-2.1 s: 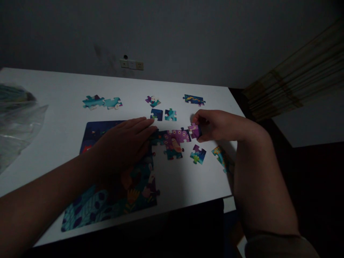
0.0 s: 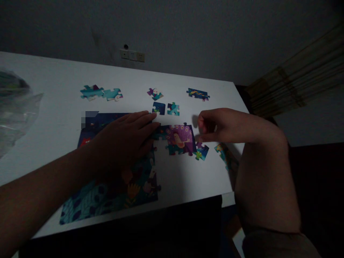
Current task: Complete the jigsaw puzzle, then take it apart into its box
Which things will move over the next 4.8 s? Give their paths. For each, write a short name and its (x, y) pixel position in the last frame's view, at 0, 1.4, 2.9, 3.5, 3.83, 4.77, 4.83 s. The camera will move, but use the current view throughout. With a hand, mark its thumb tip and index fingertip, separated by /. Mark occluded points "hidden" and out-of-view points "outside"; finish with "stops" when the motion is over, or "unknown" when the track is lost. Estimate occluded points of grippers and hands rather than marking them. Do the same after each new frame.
left hand: (152, 140)/(159, 126) (167, 181)/(182, 158) (171, 160)/(182, 136) (157, 151)/(167, 136) (155, 156)/(167, 139) (158, 169)/(168, 151) (158, 168)/(167, 154)
right hand: (197, 140)/(203, 133) (186, 152)/(184, 139) (212, 110)/(204, 106) (196, 120)/(194, 121) (213, 104)/(208, 104) (212, 107)/(207, 109) (212, 107)/(208, 109)

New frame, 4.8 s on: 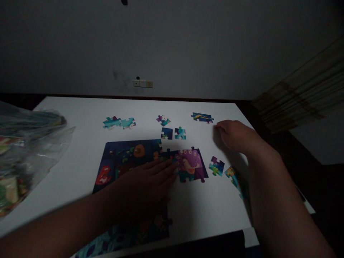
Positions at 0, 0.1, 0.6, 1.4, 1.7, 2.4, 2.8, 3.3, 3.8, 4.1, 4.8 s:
yellow and teal jigsaw strip: (235, 180) (235, 180) (235, 180) (243, 183) (244, 166) (221, 145) (221, 145) (221, 145) (221, 145) (219, 140) (219, 142)
dark blue jigsaw strip with yellow streaks: (203, 118) (203, 118) (203, 118) (203, 118) (203, 118) (203, 118) (201, 117) (201, 125) stops
left hand: (168, 195)/(177, 176) (169, 195)/(176, 178) (166, 199)/(171, 191) (158, 185)/(168, 187) (155, 166)/(165, 155) (161, 177)/(165, 149) (161, 180)/(166, 151) (162, 180)/(161, 149) stops
right hand: (217, 129)/(213, 130) (218, 129)/(214, 130) (222, 129)/(218, 130) (252, 217)/(248, 200) (244, 191)/(239, 176) (217, 121)/(211, 121) (204, 121)/(202, 113) (205, 130)/(200, 120) (226, 134)/(223, 132) (218, 146)/(220, 141) (219, 149)/(218, 141)

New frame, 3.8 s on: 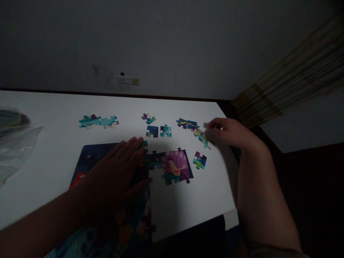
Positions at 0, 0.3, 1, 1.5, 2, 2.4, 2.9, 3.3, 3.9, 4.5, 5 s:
turquoise jigsaw piece: (166, 131) (166, 131) (166, 131) (166, 131) (165, 131) (167, 132) (173, 134) (177, 167) (218, 181) (207, 179) (202, 179)
left hand: (147, 179)/(147, 151) (146, 178)/(147, 150) (148, 179)/(147, 151) (148, 180)/(146, 153) (149, 180)/(146, 155) (149, 180)/(141, 159) (143, 167)/(137, 154) (131, 158)/(137, 153) (131, 145)/(135, 141) (135, 146)/(137, 142) (124, 144)/(134, 140)
right hand: (208, 130)/(206, 129) (202, 142)/(203, 137) (203, 145)/(202, 137) (204, 144)/(202, 134) (169, 136)/(166, 124) (169, 138)/(166, 126) (175, 135)/(174, 128) (176, 164)/(178, 157) (221, 173)/(223, 170) (212, 178)/(212, 170) (207, 179)/(204, 174)

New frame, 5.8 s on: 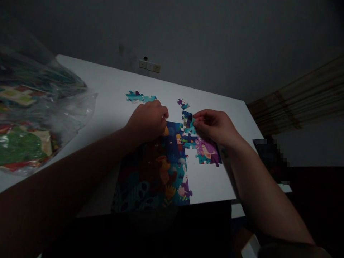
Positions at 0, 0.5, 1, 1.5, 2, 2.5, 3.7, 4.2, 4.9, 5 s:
turquoise jigsaw piece: (190, 126) (192, 125) (213, 115) (215, 118) (201, 125) (201, 126) (195, 152) (192, 158) stops
right hand: (191, 123)/(192, 119) (195, 123)/(194, 119) (215, 112)/(215, 107) (217, 114)/(216, 113) (204, 119)/(202, 120) (208, 115)/(203, 119) (196, 147)/(192, 147) (194, 155)/(191, 153) stops

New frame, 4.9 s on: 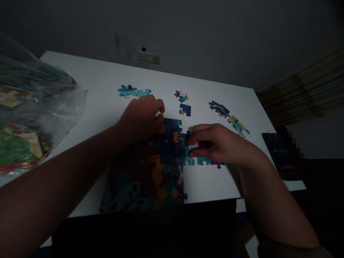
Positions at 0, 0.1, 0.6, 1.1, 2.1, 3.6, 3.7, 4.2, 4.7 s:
left hand: (160, 115)/(161, 113) (160, 115)/(161, 114) (160, 115)/(162, 113) (160, 115)/(161, 113) (166, 121)/(167, 120) (168, 132)/(165, 131) (168, 133)/(167, 129) (171, 149)/(165, 135) (177, 152)/(183, 125)
right hand: (190, 154)/(190, 152) (190, 153)/(190, 152) (189, 167)/(186, 152) (195, 165)/(189, 151) (192, 160)/(191, 152) unknown

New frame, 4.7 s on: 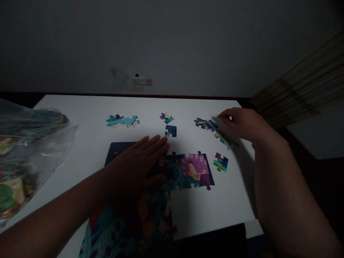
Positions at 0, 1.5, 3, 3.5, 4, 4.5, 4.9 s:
purple, blue and green jigsaw piece: (220, 162) (219, 196) (212, 192) (212, 195) (213, 196) stops
left hand: (165, 177)/(170, 147) (164, 167)/(169, 144) stops
right hand: (222, 120)/(218, 119) (228, 199)/(224, 189) (214, 184)/(214, 177) (212, 224)/(205, 209) (212, 222)/(206, 209) (218, 237)/(211, 229) (212, 233)/(208, 213)

